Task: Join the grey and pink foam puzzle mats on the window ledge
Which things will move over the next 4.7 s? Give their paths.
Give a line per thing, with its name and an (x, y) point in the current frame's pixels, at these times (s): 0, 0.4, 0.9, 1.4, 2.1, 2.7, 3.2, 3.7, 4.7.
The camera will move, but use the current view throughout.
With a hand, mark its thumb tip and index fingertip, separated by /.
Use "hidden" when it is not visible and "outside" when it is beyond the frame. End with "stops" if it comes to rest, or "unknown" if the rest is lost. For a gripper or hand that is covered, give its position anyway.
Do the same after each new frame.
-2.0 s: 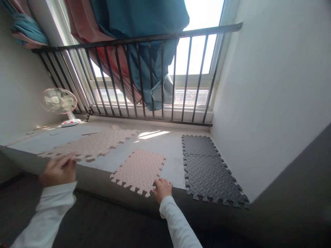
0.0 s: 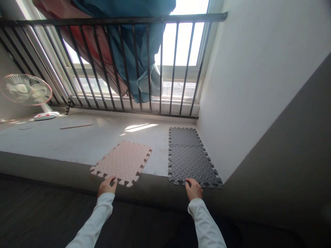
pink foam puzzle mat: (123, 161) (123, 162) (123, 161) (123, 161) (123, 160) (112, 160) (115, 158) (115, 158) (119, 170)
grey foam puzzle mat: (185, 136) (185, 136) (185, 136) (185, 136) (185, 136) (185, 136) (185, 136) (184, 139) (182, 143)
grey foam puzzle mat: (191, 164) (191, 164) (191, 164) (191, 164) (191, 164) (191, 164) (191, 164) (191, 167) (186, 178)
left hand: (115, 180)/(115, 176) (116, 180)/(117, 176) (115, 180)/(116, 176) (114, 180)/(115, 177) (117, 177)/(117, 175) (111, 177)/(110, 178) (111, 175)/(111, 176) (120, 172)/(120, 168) (166, 153)/(169, 150)
right hand: (188, 183)/(184, 180) (188, 184)/(184, 180) (189, 184)/(185, 181) (189, 184)/(185, 181) (188, 185)/(185, 182) (188, 187)/(186, 183) (184, 185)/(186, 181) (183, 187)/(183, 182) (176, 184)/(182, 175)

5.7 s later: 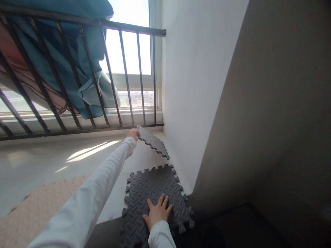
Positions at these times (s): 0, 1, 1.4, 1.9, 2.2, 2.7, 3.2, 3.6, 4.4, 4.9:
grey foam puzzle mat: (153, 142) (84, 180) (17, 217) (15, 218) (12, 225) (7, 237) (4, 240) outside hidden hidden
grey foam puzzle mat: (155, 201) (158, 197) (158, 196) (158, 196) (158, 196) (158, 196) (158, 196) (158, 196) (153, 192) (56, 208)
right hand: (142, 216)/(148, 199) (150, 211)/(153, 197) (157, 213)/(156, 201) (158, 213)/(158, 198) (159, 212)/(159, 197) (160, 212)/(159, 198) (160, 212)/(159, 199) (159, 212)/(159, 199) (166, 206)/(165, 195) (164, 205)/(164, 194)

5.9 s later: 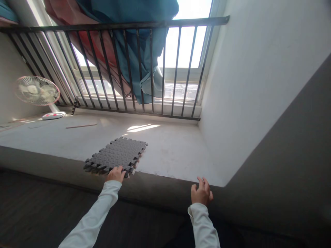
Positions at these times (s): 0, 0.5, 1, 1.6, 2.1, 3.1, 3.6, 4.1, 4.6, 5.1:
left hand: (124, 171)/(122, 171) (129, 175)/(127, 174) (130, 174)/(136, 171) (133, 159)/(135, 158) (136, 166)/(140, 163) (133, 171)/(137, 171) (131, 173)/(137, 172) (133, 167)/(138, 165) (133, 166)/(138, 163) (125, 180)/(120, 183)

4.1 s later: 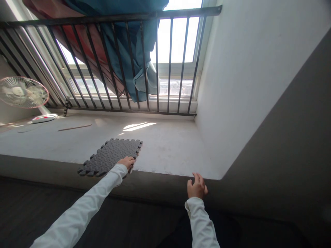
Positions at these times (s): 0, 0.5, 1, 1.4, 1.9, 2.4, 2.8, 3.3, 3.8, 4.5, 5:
grey foam puzzle mat: (113, 156) (113, 156) (113, 156) (113, 156) (135, 155) (167, 169) (169, 168) (184, 162) (190, 159) stops
left hand: (130, 166)/(135, 164) (129, 165)/(135, 162) (122, 179)/(117, 183) (125, 175)/(121, 177) (156, 166)/(153, 168) (159, 189)/(160, 177) (146, 186)/(146, 175) (168, 180)/(165, 172) (175, 177)/(173, 172) (133, 172)/(137, 166) (130, 170)/(135, 164)

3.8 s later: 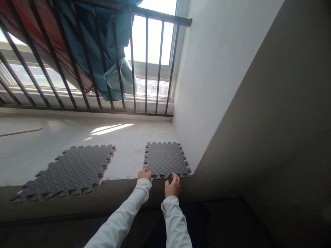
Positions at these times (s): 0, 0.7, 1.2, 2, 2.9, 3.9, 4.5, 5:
grey foam puzzle mat: (71, 171) (71, 171) (73, 171) (130, 164) (122, 159) stops
left hand: (152, 179)/(150, 175) (103, 182)/(108, 174) (99, 181)/(106, 172) (157, 178)/(159, 171) (145, 173)/(146, 168) (142, 173)/(146, 170) (145, 176)/(147, 169) (147, 172)/(146, 165)
right hand: (170, 181)/(172, 173) (166, 183)/(168, 175) (165, 183)/(168, 175) (168, 184)/(169, 176) (165, 188)/(166, 175) stops

